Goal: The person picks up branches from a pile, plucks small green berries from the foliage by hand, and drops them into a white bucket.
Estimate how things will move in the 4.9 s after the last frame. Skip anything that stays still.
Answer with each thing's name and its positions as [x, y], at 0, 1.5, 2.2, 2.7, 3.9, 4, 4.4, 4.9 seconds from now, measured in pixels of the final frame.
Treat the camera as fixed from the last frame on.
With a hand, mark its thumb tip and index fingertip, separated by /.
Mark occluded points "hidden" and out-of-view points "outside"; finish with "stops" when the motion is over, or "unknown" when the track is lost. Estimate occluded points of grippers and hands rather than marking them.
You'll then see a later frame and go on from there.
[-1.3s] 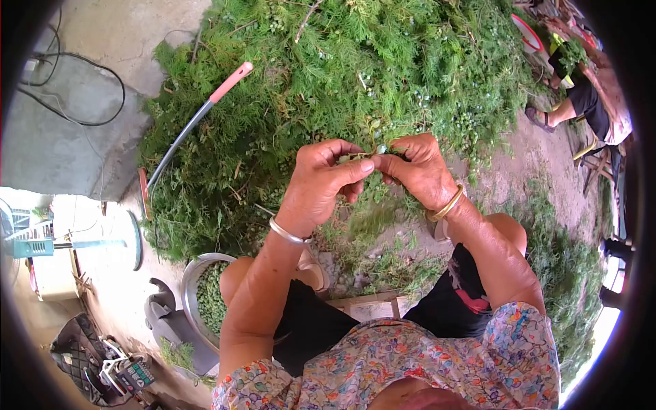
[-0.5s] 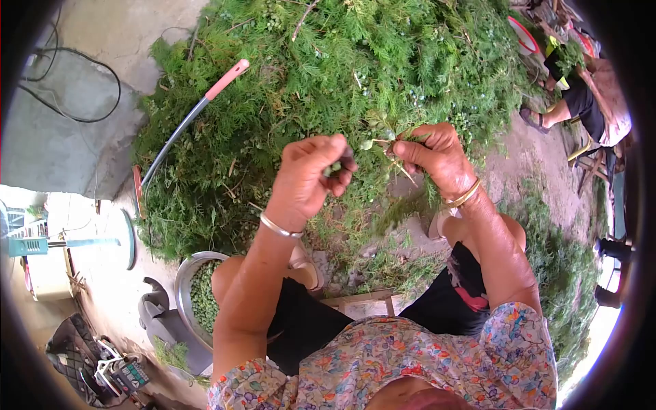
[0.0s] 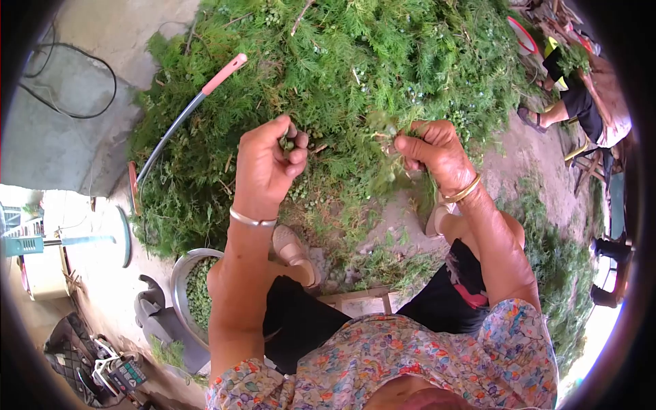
small cypress sprig: [392, 150] [379, 158] [372, 165] [372, 170] [379, 184] [381, 186] [396, 174] [418, 124]
handful of green berries: [287, 145] [340, 165] [348, 173] [346, 161] [349, 173] [342, 171] [314, 171] [244, 169]
left hand: [296, 125]/[299, 133] [339, 147]/[353, 140] [346, 145]/[362, 153] [370, 177]/[364, 157] [369, 186]/[365, 177] [361, 185]/[359, 175] [306, 158]/[324, 152] [240, 157]/[249, 149]
right hand: [394, 145]/[396, 155] [385, 165]/[381, 170] [381, 171]/[384, 182] [376, 187]/[384, 194] [382, 200]/[387, 203] [381, 198]/[386, 201] [403, 177]/[407, 186] [413, 115]/[402, 124]

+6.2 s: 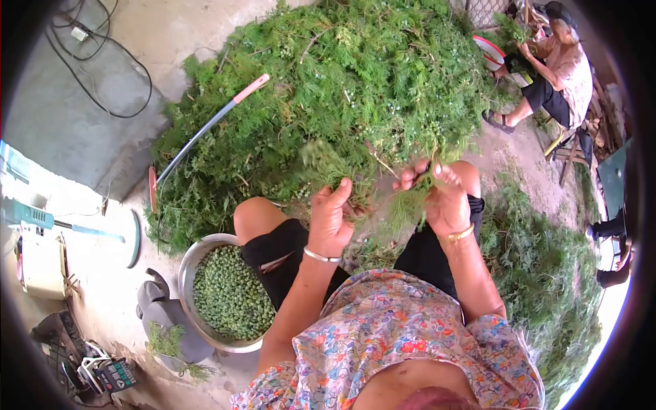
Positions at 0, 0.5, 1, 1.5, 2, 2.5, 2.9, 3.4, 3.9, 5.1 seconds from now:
leafy cypress branch with berries: [326, 169] [333, 184] [353, 204] [360, 207] [372, 216] [366, 218] [382, 225] [378, 218] [380, 220] [383, 221]
handful of green berries: hidden hidden hidden hidden [404, 219] [410, 216] [413, 214] [417, 212] hidden [412, 199]
left hand: [348, 181]/[350, 182] [349, 214]/[352, 204] [357, 226]/[359, 225] [368, 230]/[365, 236] [377, 240]/[370, 244] [368, 242]/[364, 243] [378, 248]/[370, 249] [369, 242]/[363, 242] [369, 242]/[366, 243] [371, 248]/[369, 244]
right hand: [438, 166]/[422, 174] [440, 216]/[436, 211] [392, 210]/[397, 200] [402, 206]/[398, 213] [407, 188]/[394, 211] [390, 217]/[388, 220] [410, 200]/[406, 198] [422, 200]/[415, 203] [394, 206]/[388, 207] [396, 214]/[396, 206]

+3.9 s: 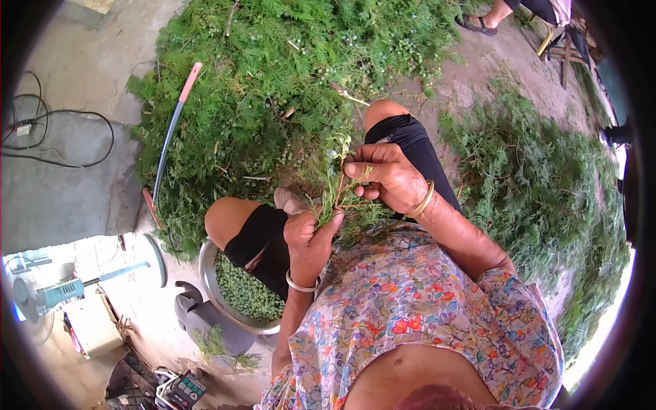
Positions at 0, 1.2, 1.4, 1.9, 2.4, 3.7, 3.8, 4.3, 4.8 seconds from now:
leafy cypress branch with berries: [339, 187] [341, 188] [343, 189] [344, 191] [329, 196] [320, 217] [320, 225] [309, 227] [295, 217]
handful of green berries: hidden [369, 152] [370, 155] [376, 154] [397, 136] [224, 137] [148, 247] hidden hidden
left hand: [334, 215]/[332, 217] [339, 221]/[334, 217] [339, 221]/[334, 217] [339, 223]/[330, 222] [327, 231]/[321, 225] [310, 215]/[313, 223] [307, 215]/[312, 221] [291, 227]/[300, 226] [273, 227]/[284, 230]
right hand: [348, 168]/[345, 169] [351, 178]/[352, 166] [358, 182]/[354, 164] [357, 171]/[356, 167] [388, 137]/[383, 136] [215, 115]/[199, 118] [123, 236]/[129, 202] [189, 132]/[181, 165] [330, 169]/[322, 165]

